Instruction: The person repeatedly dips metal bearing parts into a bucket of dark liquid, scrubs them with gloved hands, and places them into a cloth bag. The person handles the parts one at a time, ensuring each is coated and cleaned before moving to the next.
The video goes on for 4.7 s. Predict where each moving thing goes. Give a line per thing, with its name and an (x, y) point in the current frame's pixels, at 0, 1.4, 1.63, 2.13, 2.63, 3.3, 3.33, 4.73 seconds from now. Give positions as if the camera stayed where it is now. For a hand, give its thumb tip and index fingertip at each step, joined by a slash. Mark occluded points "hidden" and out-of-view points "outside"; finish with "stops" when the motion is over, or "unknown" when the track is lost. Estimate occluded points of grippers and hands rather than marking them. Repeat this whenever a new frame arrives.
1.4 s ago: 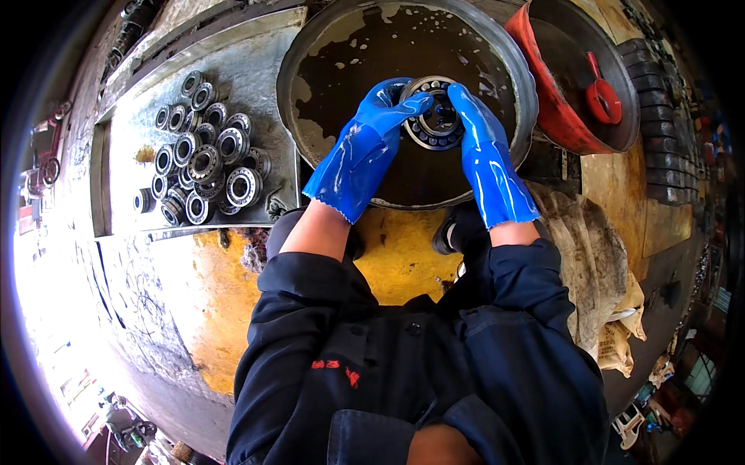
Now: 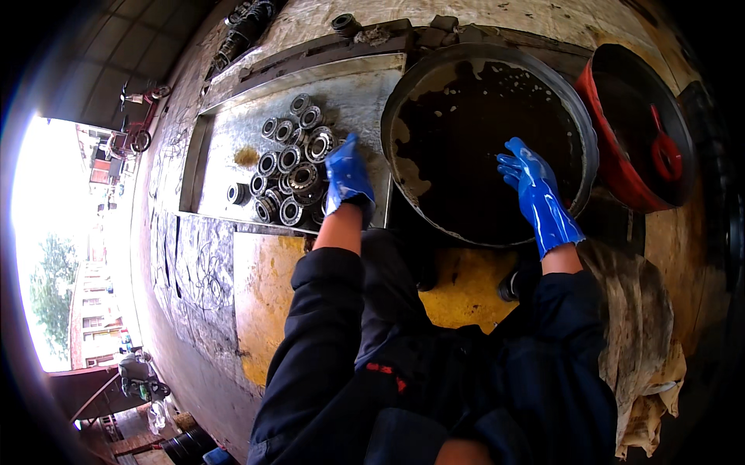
left hand: (356, 138)/(364, 136) (449, 138)/(431, 120) (445, 143)/(426, 125) (445, 147)/(429, 126) (446, 148)/(430, 128) (442, 142)/(425, 123) (444, 141)/(427, 121) (403, 126)/(391, 119)
right hand: (519, 143)/(510, 144) (475, 116)/(473, 99) (484, 122)/(481, 110) (507, 109)/(503, 97) (515, 119)/(512, 97) (539, 133)/(544, 130) (542, 135)/(547, 133) (525, 140)/(529, 138)

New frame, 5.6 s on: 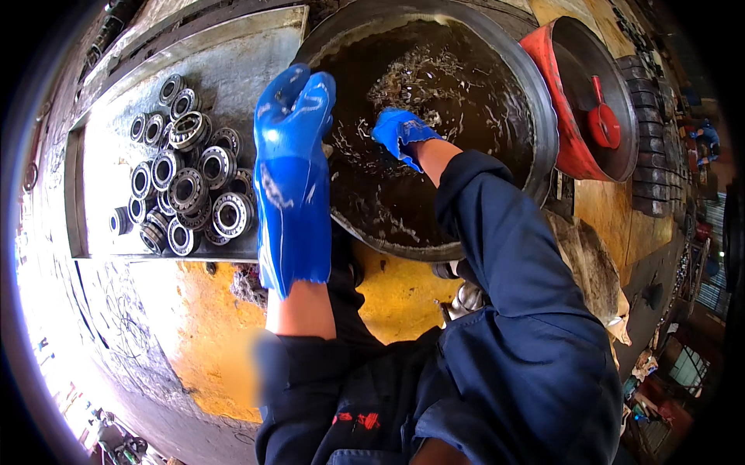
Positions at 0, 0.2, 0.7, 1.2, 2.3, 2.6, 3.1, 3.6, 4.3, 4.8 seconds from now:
small red piece: (489, 190) (489, 190) (489, 190) (407, 195) hidden hidden hidden hidden hidden hidden
large stained white cloth bag: (588, 267) (588, 267) (588, 267) (588, 267) (588, 267) (588, 267) (588, 267) (548, 324) (538, 306) (525, 306)
left hand: (323, 81)/(301, 73) (318, 79)/(298, 72) (339, 96)/(327, 84) (387, 102)/(363, 83) (423, 216)/(409, 196) (417, 206)/(412, 193) (375, 185)/(372, 167) (377, 192)/(373, 172) (362, 199)/(360, 176) (366, 198)/(364, 175)
right hand: (388, 145)/(386, 140) (374, 167)/(382, 157) (397, 172)/(397, 164) (423, 181)/(419, 178) (462, 133)/(462, 130) (586, 251)/(582, 233) (525, 344)/(504, 332) (514, 344)/(501, 329) (562, 303)/(567, 297) (503, 321)/(505, 323)

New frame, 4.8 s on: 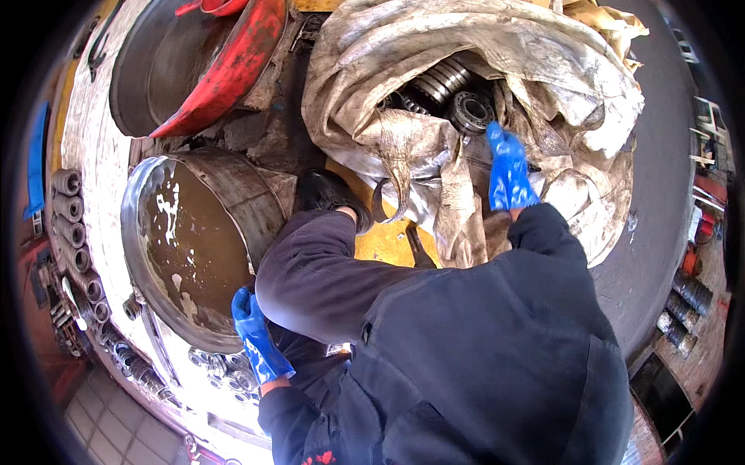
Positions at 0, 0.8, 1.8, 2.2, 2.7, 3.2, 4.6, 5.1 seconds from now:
large stained white cloth bag: (477, 116) (468, 109) (447, 102) (443, 110) (468, 106) (491, 113) (419, 115) (419, 115)
steel roller bearing: (470, 112) (470, 112) (470, 112) (470, 112) (470, 112) (470, 112) (248, 163) (210, 211)
left hand: (256, 296)/(245, 287) (257, 298)/(247, 293) (261, 294)/(247, 288) (263, 299)/(248, 293) (250, 282)/(240, 278) (246, 277)/(238, 277) (257, 282)/(243, 278) (258, 294)/(246, 289)
right hand: (478, 157)/(488, 150) (394, 212)/(403, 202) (351, 167)/(354, 146) (343, 179)/(351, 172) (382, 168)/(397, 157) (446, 176)/(457, 165) (275, 172)/(268, 148) (223, 210)/(219, 204)

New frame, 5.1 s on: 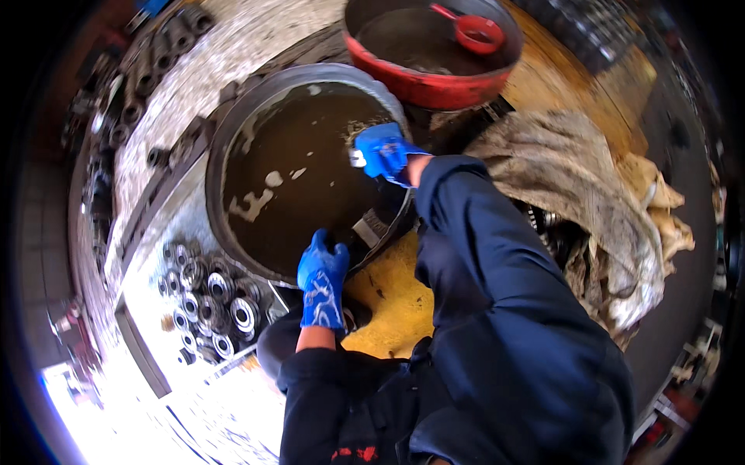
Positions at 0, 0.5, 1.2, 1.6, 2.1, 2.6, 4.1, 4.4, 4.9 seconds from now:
steel roller bearing: (541, 247) (541, 247) (541, 247) (536, 248) (535, 223) (368, 133) hidden hidden hidden
left hand: (339, 245)/(324, 232) (334, 247)/(321, 232) (322, 247)/(311, 232) (325, 250)/(313, 233) (344, 238)/(329, 226) (352, 236)/(335, 222) (321, 254)/(310, 236) stops
right hand: (368, 161)/(368, 154) (335, 140)/(337, 136) (546, 253)/(545, 256) (534, 263)/(536, 265) (537, 228)/(529, 218) (375, 137)/(380, 133) (495, 276)/(494, 271) (492, 270)/(490, 264) (488, 267)/(486, 265)

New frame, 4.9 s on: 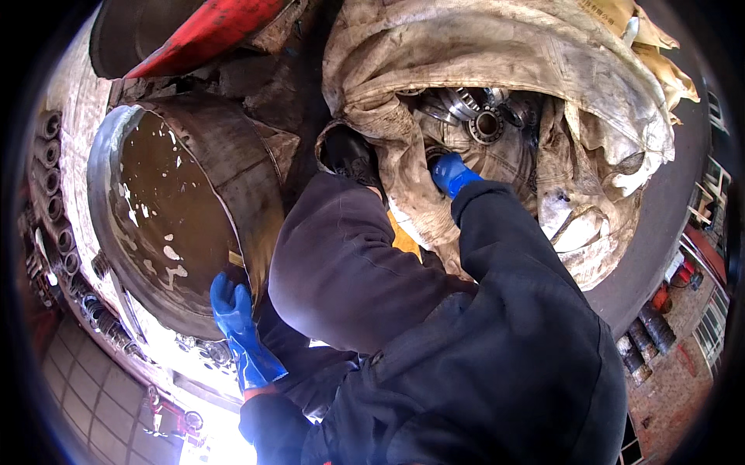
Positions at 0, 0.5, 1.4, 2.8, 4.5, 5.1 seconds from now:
steel roller bearing: (438, 160) (477, 158) hidden hidden hidden hidden
left hand: (239, 289)/(221, 276) (243, 266)/(227, 255) (245, 272)/(229, 266) (245, 276)/(228, 267) (243, 270)/(226, 260) (245, 280)/(224, 271)
right hand: (432, 166)/(429, 162) (466, 156)/(462, 156) (163, 141)/(162, 133) (470, 119)/(477, 124) (477, 106)/(485, 95) (428, 120)/(436, 110)

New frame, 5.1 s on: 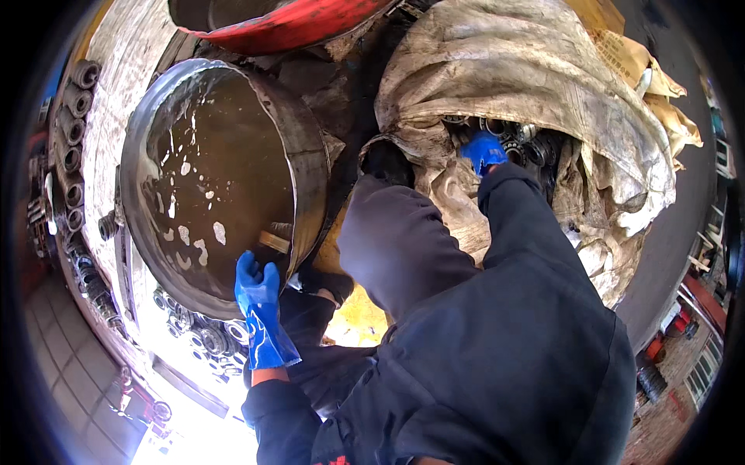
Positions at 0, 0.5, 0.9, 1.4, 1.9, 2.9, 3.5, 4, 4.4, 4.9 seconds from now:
steel roller bearing: (469, 144) (462, 140) (206, 158) (214, 157) hidden hidden hidden hidden hidden hidden
steel roller bearing: hidden hidden hidden hidden hidden hidden (507, 157) (489, 171) (343, 82) (200, 172)
left hand: (269, 265)/(248, 253) (273, 251)/(254, 241) (276, 249)/(256, 240) (280, 248)/(265, 236) (285, 250)/(264, 239) (265, 261)/(248, 251) (262, 267)/(244, 255) (267, 255)/(251, 245) (272, 246)/(253, 238) (278, 244)/(258, 232)
right hand: (459, 149)/(467, 142) (455, 163)/(466, 151) (193, 175)/(195, 152) (194, 173)/(199, 162) (176, 113)/(179, 106) (523, 133)/(509, 134) (525, 121)/(514, 122) (509, 171)/(505, 169) (452, 106)/(444, 97) (205, 156)/(203, 144)

